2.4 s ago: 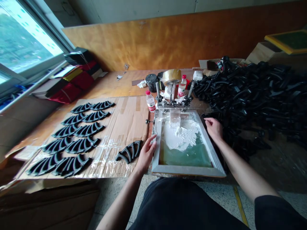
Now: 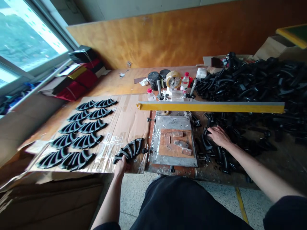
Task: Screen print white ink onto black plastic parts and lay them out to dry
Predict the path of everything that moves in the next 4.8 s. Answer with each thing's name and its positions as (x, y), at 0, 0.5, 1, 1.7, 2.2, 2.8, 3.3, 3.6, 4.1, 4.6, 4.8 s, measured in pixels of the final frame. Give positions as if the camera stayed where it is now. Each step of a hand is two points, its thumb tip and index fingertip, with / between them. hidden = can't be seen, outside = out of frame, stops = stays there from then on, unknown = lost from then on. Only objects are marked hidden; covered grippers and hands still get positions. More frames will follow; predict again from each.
aluminium screen printing frame: (199, 105) (199, 105) (187, 139) (181, 139) (182, 140) (200, 107) stops
ink-covered squeegee: (177, 95) (177, 95) (177, 95) (180, 144) (176, 121) (178, 97) stops
curved black plastic part: (209, 132) (174, 138) hidden hidden hidden (177, 138) (133, 160) (115, 167) (109, 149) (108, 147) (107, 116)
fan-shaped bunch of black plastic parts: (132, 149) (132, 149) (132, 149) (132, 149) (132, 149) (132, 149) (132, 149) (101, 152) (100, 138) (106, 136) (104, 108)
left hand: (124, 156)/(129, 164) (140, 126)/(141, 130) (151, 135)/(157, 133) (161, 145)/(158, 139) (159, 142)/(157, 136) (148, 112)/(156, 111) (127, 156)/(134, 157) (121, 160)/(127, 168) (115, 147)/(114, 153) (126, 149)/(123, 143) (122, 124)/(120, 119)
right hand: (209, 134)/(207, 132) (173, 139)/(172, 135) (200, 129)/(196, 128) (182, 144)/(180, 147) (175, 125)/(171, 116) (183, 137)/(186, 137) (137, 157)/(137, 155) (132, 153)/(134, 151) (128, 153)/(128, 147) (139, 129)/(139, 127) (140, 130)/(139, 128)

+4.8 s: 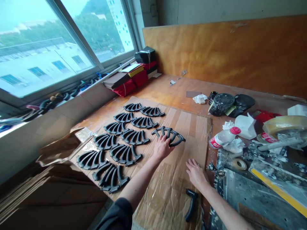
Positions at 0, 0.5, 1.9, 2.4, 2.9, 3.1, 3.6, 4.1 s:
aluminium screen printing frame: (285, 185) (285, 185) (285, 185) (285, 185) (285, 185) (285, 185) (285, 185) outside
fan-shaped bunch of black plastic parts: (169, 135) (174, 110) stops
left hand: (172, 152)/(169, 143) (178, 117)/(176, 113) unknown
right hand: (189, 168)/(186, 161) (190, 169)/(186, 162) outside outside outside outside outside outside

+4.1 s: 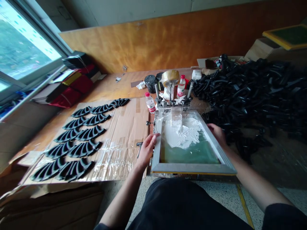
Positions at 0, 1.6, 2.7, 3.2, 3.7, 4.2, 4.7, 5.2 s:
aluminium screen printing frame: (188, 141) (197, 116) (194, 110) (195, 106) (184, 141) (182, 140) (182, 141) (197, 115)
ink-covered squeegee: (176, 117) (176, 117) (176, 117) (176, 117) (176, 117) (178, 149) (178, 143) (174, 103)
curved black plastic part: hidden (177, 141) hidden hidden (133, 150) stops
curved black plastic part: hidden hidden (213, 135) (174, 141) hidden hidden hidden (177, 140)
left hand: (156, 137)/(158, 134) (146, 116)/(155, 114) unknown
right hand: (205, 127)/(202, 127) (199, 120)/(197, 124) (213, 138)/(207, 136) (173, 145)/(171, 140) (201, 125)/(200, 122) (180, 145)/(177, 147) (177, 143)/(173, 142) (198, 121)/(197, 122)

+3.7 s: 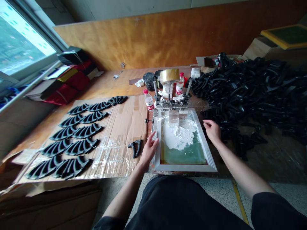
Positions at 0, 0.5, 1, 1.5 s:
aluminium screen printing frame: (182, 139) (180, 138) (180, 138) (195, 112)
ink-covered squeegee: (174, 119) (176, 146) (176, 139) (173, 100)
left hand: (158, 139)/(156, 133) (160, 141)/(157, 136) (160, 141)/(157, 135) (147, 111)/(155, 110)
right hand: (199, 123)/(198, 120) (178, 142)/(175, 144) (175, 140)/(171, 139) (196, 118)/(195, 119)

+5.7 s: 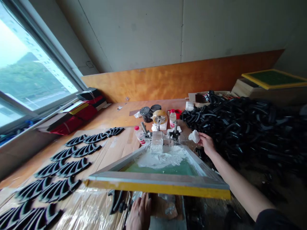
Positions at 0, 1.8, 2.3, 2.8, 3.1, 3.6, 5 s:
white wiping tissue: hidden hidden hidden (179, 193) (173, 201) (178, 204) hidden
clear bottle with red cap: (140, 135) (140, 135) (141, 134) (122, 168) (152, 202) (162, 203) hidden

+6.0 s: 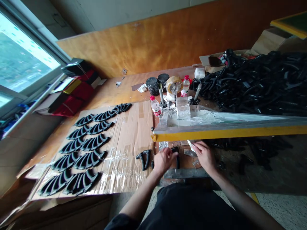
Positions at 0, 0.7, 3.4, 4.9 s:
aluminium screen printing frame: (213, 124) (213, 124) (186, 128) (205, 161)
white wiping tissue: (192, 146) (170, 151) hidden hidden
right hand: (193, 146)/(190, 145) (170, 154)/(172, 154) (230, 125)/(229, 122) (217, 128)/(211, 123)

